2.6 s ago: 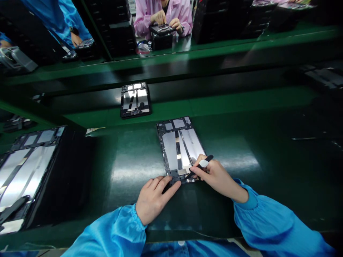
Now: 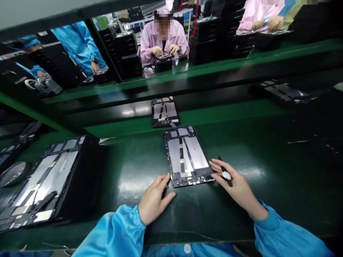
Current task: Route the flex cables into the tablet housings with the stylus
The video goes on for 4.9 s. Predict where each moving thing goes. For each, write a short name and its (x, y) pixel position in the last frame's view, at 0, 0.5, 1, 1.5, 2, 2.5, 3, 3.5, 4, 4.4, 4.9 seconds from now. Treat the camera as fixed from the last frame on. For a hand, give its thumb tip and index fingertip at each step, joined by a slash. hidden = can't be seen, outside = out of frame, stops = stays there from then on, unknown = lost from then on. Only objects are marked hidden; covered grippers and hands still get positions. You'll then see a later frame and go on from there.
black stylus with white wrap: (226, 173) (195, 186) (194, 186) (192, 188) (209, 188) (211, 185) (203, 192) (209, 191) (210, 171) (189, 163) (189, 164)
left hand: (170, 192)/(171, 173) (179, 183)/(178, 184) (179, 185)/(178, 186) (171, 191)/(178, 185) (172, 189)/(180, 183) (172, 189)/(180, 183) (171, 190)/(178, 185) (186, 215)/(196, 212) (181, 206)/(189, 202) (172, 191)/(176, 187) (172, 191)/(177, 186)
right hand: (213, 175)/(212, 163) (183, 180)/(178, 179) (184, 181)/(178, 178) (186, 180)/(177, 177) (195, 183)/(188, 179) (198, 181)/(197, 185) (190, 189)/(185, 189) (197, 195)/(201, 197) (196, 174)/(201, 179) (178, 169)/(184, 169) (179, 168)/(184, 170)

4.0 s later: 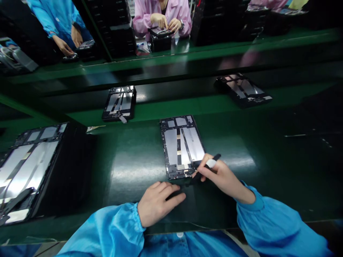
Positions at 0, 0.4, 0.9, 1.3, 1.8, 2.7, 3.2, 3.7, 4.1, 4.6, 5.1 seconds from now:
black stylus with white wrap: (209, 164) (187, 156) (187, 156) (187, 156) (201, 157) (201, 159) (207, 156) (201, 127) (219, 102) (216, 125) (222, 171)
open tablet housing: (183, 146) (183, 146) (181, 145) (182, 145) (182, 145) (183, 144) (183, 143) (162, 117) (133, 94) stops
open tablet housing: (244, 89) (244, 89) (244, 89) (244, 89) (244, 89) (244, 89) (244, 89) (244, 89) (205, 86) (199, 109) (198, 157)
left hand: (176, 198)/(184, 194) (167, 184)/(172, 179) (167, 184)/(172, 179) (167, 184)/(172, 179) (166, 183)/(175, 178) (167, 183)/(177, 176) (169, 182)/(179, 175) (165, 140)/(168, 132) (174, 114)/(178, 108) (176, 134)/(174, 124) (170, 181)/(168, 160)
right hand: (194, 168)/(198, 173) (175, 161)/(181, 162) (175, 161)/(181, 162) (175, 161)/(181, 162) (188, 158)/(192, 163) (189, 161)/(192, 166) (197, 154)/(199, 161) (195, 121)/(189, 119) (219, 104)/(223, 96) (208, 129)/(210, 117) (206, 172)/(205, 156)

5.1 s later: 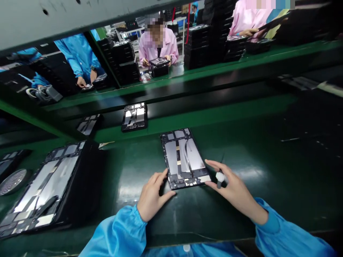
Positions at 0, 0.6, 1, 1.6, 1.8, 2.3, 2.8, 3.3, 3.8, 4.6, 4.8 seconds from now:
black stylus with white wrap: (220, 176) (216, 167) (187, 180) (185, 185) (186, 185) (188, 183) (201, 189) (208, 188) (199, 191) (204, 197) (204, 197)
left hand: (173, 189)/(170, 169) (176, 185)/(177, 182) (178, 186)/(177, 180) (174, 187)/(176, 187) (170, 192)/(176, 185) (169, 192)/(178, 185) (171, 191)/(178, 185) (171, 192)/(178, 185) (169, 192)/(176, 187) (185, 222)/(194, 218) (185, 222)/(195, 219)
right hand: (206, 179)/(204, 163) (203, 171)/(199, 161) (184, 181)/(178, 179) (187, 185)/(176, 181) (189, 185)/(175, 182) (186, 183)/(178, 180) (190, 187)/(184, 185) (196, 185)/(191, 184) (190, 191)/(184, 188) (194, 200)/(198, 203) (193, 200)/(198, 204)

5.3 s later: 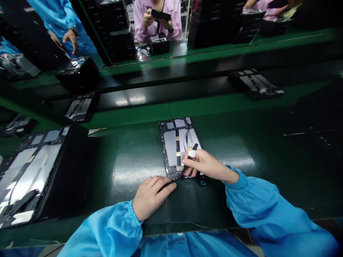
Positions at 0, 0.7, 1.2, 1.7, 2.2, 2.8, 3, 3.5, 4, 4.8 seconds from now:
black stylus with white wrap: (191, 155) (184, 156) (185, 155) (199, 160) (199, 160) (205, 157) (219, 146) (246, 109) (232, 100) (217, 166)
open tablet housing: (181, 146) (181, 147) (181, 147) (181, 147) (181, 147) (181, 147) (183, 147) (149, 96) (137, 99) (137, 99)
open tablet housing: (257, 83) (257, 83) (257, 83) (257, 83) (257, 83) (257, 83) (257, 83) (257, 83) (224, 74) (182, 146)
left hand: (169, 191)/(177, 186) (167, 185)/(172, 181) (165, 186)/(175, 180) (166, 184)/(175, 179) (166, 184)/(177, 177) (171, 183)/(179, 178) (181, 185)/(183, 177) (153, 113)/(158, 105) (205, 105)/(204, 98) (166, 181)/(164, 160)
right hand: (178, 163)/(185, 163) (174, 163)/(179, 164) (173, 162)/(179, 163) (188, 162)/(191, 168) (187, 162)/(191, 166) (194, 156)/(199, 161) (210, 141)/(205, 143) (243, 104)/(242, 101) (230, 97)/(233, 93) (205, 173)/(204, 153)

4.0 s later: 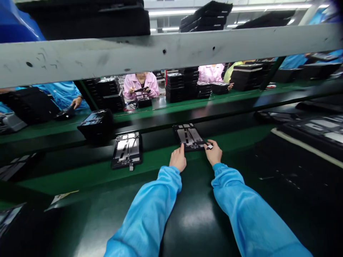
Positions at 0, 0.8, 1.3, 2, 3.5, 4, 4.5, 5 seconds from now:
black stylus with white wrap: (210, 146) (210, 240) outside outside outside outside outside outside
open tablet housing: (190, 136) (155, 234) (152, 242) (155, 231) (160, 218) (162, 216) stops
left hand: (187, 153)/(185, 146) outside/(145, 239) outside outside outside outside outside outside
right hand: (206, 144)/(209, 140) (199, 255)/(193, 219) outside outside outside outside outside outside

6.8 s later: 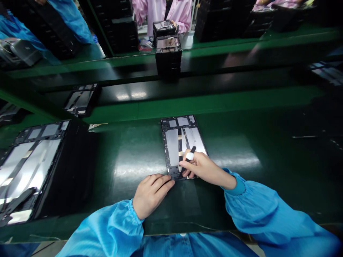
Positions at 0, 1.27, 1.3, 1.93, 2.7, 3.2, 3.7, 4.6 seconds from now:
black stylus with white wrap: (189, 157) (204, 161) (204, 161) (205, 160) (191, 186) (187, 184) (193, 174) (202, 172)
open tablet housing: (184, 146) (185, 145) (185, 146) (186, 145) (168, 96) (160, 92) stops
open tablet housing: (28, 168) (28, 168) (28, 168) (28, 168) (28, 168) (35, 172) (97, 167) (186, 144)
left hand: (168, 187)/(174, 181) (167, 184)/(179, 178) (167, 184)/(179, 178) (169, 183)/(180, 177) (179, 129)/(176, 120) outside (46, 172)/(48, 152) (172, 165)/(172, 165)
right hand: (178, 163)/(182, 165) (190, 163)/(194, 168) (190, 163)/(194, 168) (192, 161)/(196, 167) (185, 183)/(172, 182) (181, 181)/(171, 182) (184, 171)/(180, 164) (195, 167)/(189, 159)

